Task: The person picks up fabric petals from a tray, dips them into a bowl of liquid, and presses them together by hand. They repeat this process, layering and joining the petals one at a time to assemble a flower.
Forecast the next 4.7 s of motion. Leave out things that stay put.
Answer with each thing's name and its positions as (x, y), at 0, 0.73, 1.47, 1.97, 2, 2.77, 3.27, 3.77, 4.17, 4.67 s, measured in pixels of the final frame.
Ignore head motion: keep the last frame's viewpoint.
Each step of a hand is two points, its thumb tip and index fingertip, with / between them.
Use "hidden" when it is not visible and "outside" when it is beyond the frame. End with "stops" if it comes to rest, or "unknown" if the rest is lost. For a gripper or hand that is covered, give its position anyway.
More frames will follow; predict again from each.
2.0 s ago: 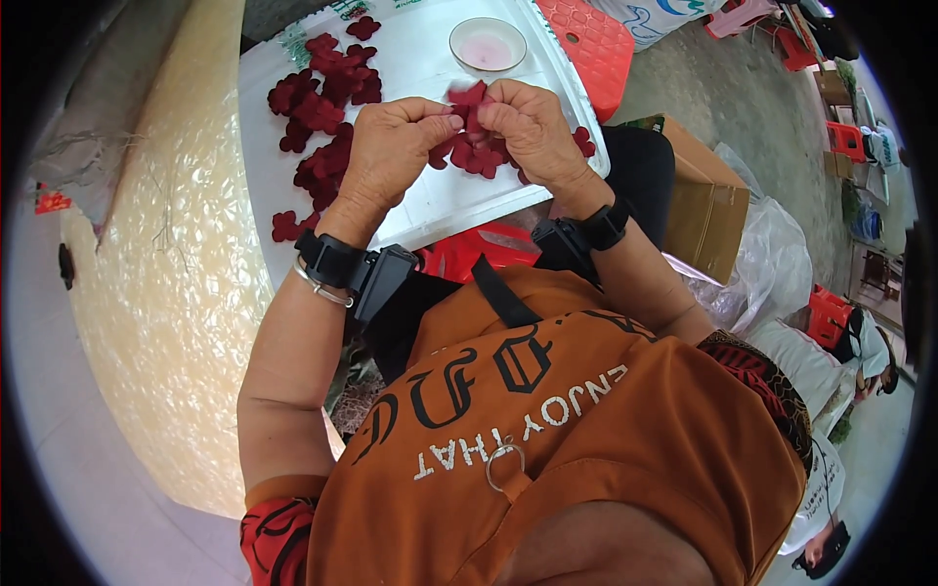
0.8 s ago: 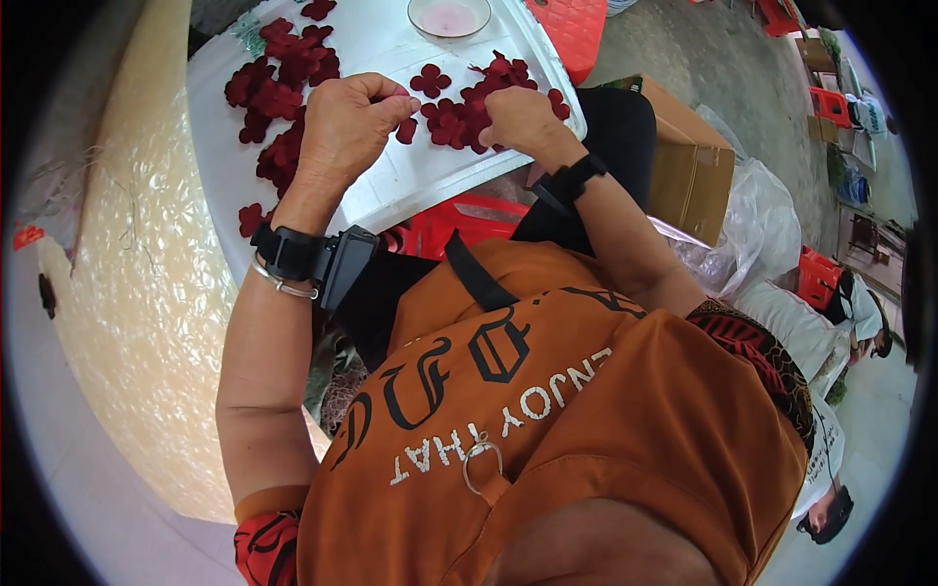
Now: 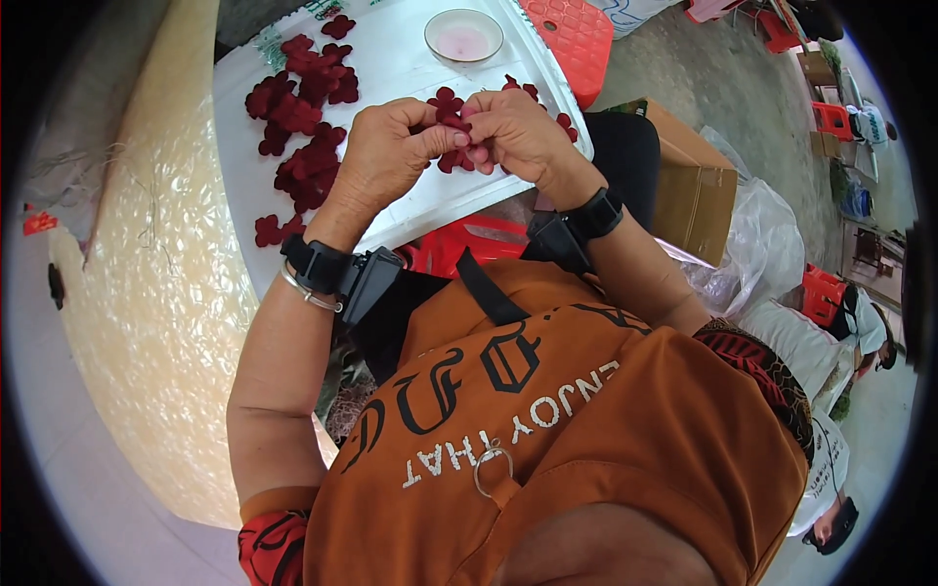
dark red fabric petal stack: (456, 126) (450, 116) (454, 118) (459, 123) (459, 122) (455, 125) (450, 133) (453, 135) (447, 108) (443, 107)
left hand: (468, 137)/(446, 140) (446, 125)/(439, 130) (446, 121)/(443, 120) (451, 126)/(446, 124) (450, 126)/(445, 124) (450, 133)/(445, 123) (453, 150)/(445, 129) (448, 153)/(440, 133) (451, 135)/(437, 130) (448, 137)/(436, 130)
right hand: (463, 128)/(468, 123) (468, 121)/(467, 113) (463, 105)/(456, 119) (463, 101)/(453, 118) (465, 100)/(454, 117) (462, 109)/(446, 121) (464, 124)/(454, 133) (465, 131)/(455, 134) (461, 118)/(451, 111) (454, 110)/(450, 114)

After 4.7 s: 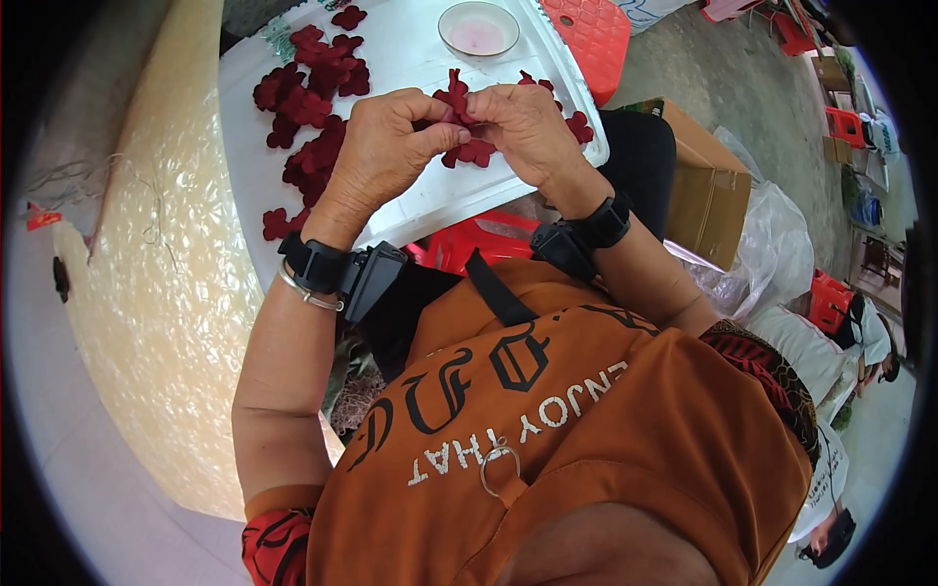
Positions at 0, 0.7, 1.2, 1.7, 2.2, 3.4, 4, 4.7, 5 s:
dark red fabric petal stack: (457, 103) (461, 106) (457, 116) (457, 115) (460, 115) (457, 120) (456, 132) (446, 149) (438, 127)
left hand: (462, 134)/(450, 126) (460, 127)/(450, 128) (460, 116)/(449, 137) (454, 112)/(454, 125) (453, 114)/(456, 122) (450, 123)/(452, 135) (455, 120)/(459, 127) (445, 125)/(448, 126) (443, 124)/(454, 101)
right hand: (469, 105)/(464, 109) (468, 116)/(456, 105) (460, 128)/(453, 115) (465, 125)/(462, 126) (471, 94)/(462, 101) (466, 114)/(465, 114) (473, 109)/(469, 103) (535, 92)/(537, 94) (504, 97)/(507, 81)

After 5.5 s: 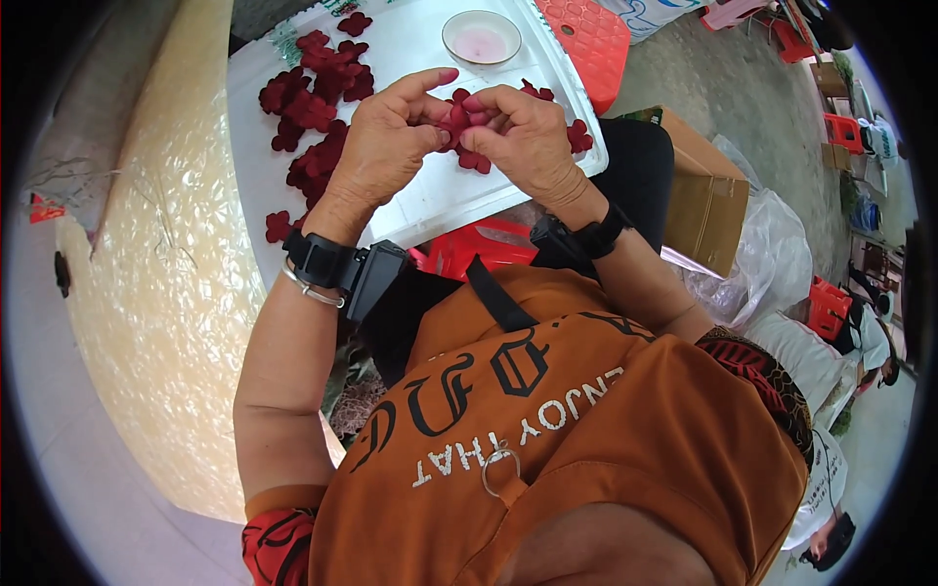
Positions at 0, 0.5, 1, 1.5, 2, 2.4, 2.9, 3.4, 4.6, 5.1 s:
dark red fabric petal stack: (456, 122) (455, 129) (460, 116) (460, 116) (460, 117) (464, 113) (458, 99) (453, 107) stops
left hand: (447, 135)/(458, 80) (453, 122)/(451, 75) (462, 132)/(458, 80) (455, 133)/(464, 89) (453, 128)/(468, 91) (457, 123)/(469, 91) (448, 112)/(446, 103) (448, 119)/(443, 112) (444, 123)/(441, 121) (443, 120)/(437, 121)
right hand: (466, 135)/(468, 109) (470, 124)/(467, 108) (469, 119)/(465, 113) (466, 117)/(464, 115) (465, 110)/(455, 115) (469, 106)/(458, 110) (474, 103)/(460, 96) (468, 108)/(461, 106) stops

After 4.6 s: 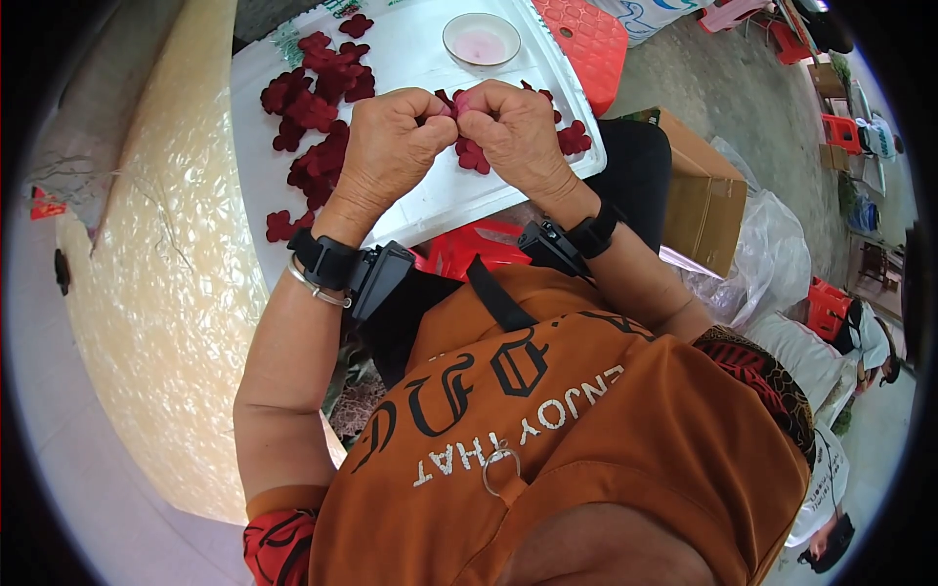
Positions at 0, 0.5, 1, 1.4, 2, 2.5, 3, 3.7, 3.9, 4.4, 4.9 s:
dark red fabric petal stack: (450, 105) (452, 103) (455, 109) (451, 107) (455, 105) (453, 106) (457, 100) (460, 104) (451, 102) (424, 93) (453, 106)
red fabric petal: hidden hidden hidden hidden hidden hidden hidden (469, 86) (475, 85) (494, 87) (468, 106)
left hand: (445, 123)/(441, 121) (444, 120)/(438, 121) (437, 112)/(447, 114) (447, 123)/(448, 121) (451, 118)/(450, 117) (439, 120)/(446, 122) (450, 113)/(458, 112) (448, 101)/(460, 105) (435, 91)/(448, 99) (406, 86)/(420, 92) (446, 104)/(444, 108)
right hand: (466, 115)/(467, 115) (465, 115)/(465, 116) (473, 108)/(463, 109) (468, 114)/(467, 116) (471, 111)/(464, 116) (467, 115)/(466, 118) (471, 109)/(470, 111) (484, 105)/(477, 108) (494, 99)/(484, 97) (512, 100)/(511, 101) (457, 118)/(459, 113)

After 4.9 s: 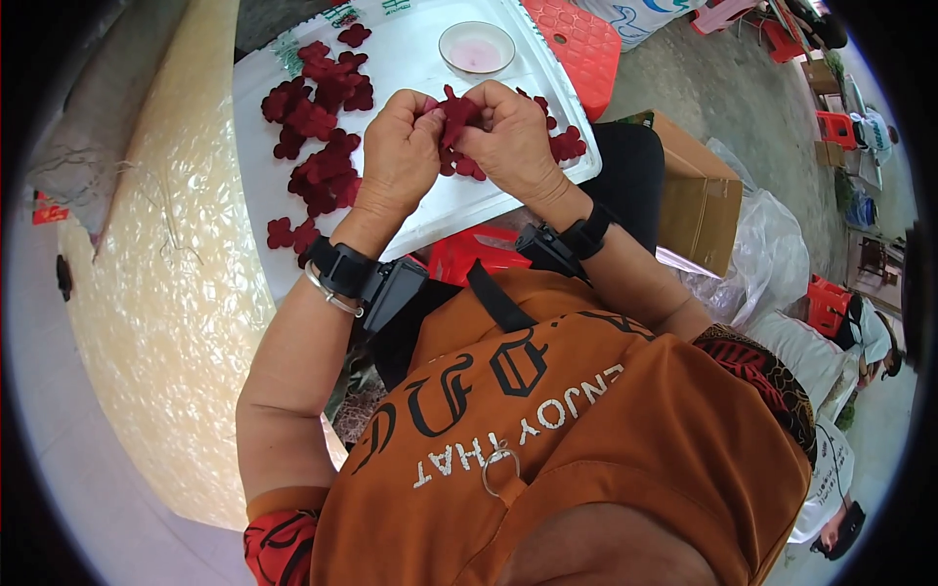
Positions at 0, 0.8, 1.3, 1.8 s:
dark red fabric petal stack: (448, 114) (440, 94) (451, 104) (454, 104)
red fabric petal: (463, 114) (498, 121) hidden hidden
left hand: (441, 112)/(440, 117) (429, 99)/(429, 98) (456, 117)/(460, 117) (450, 113)/(458, 117)
right hand: (452, 126)/(455, 121) (505, 111)/(509, 100) (469, 123)/(470, 106) (472, 114)/(465, 110)

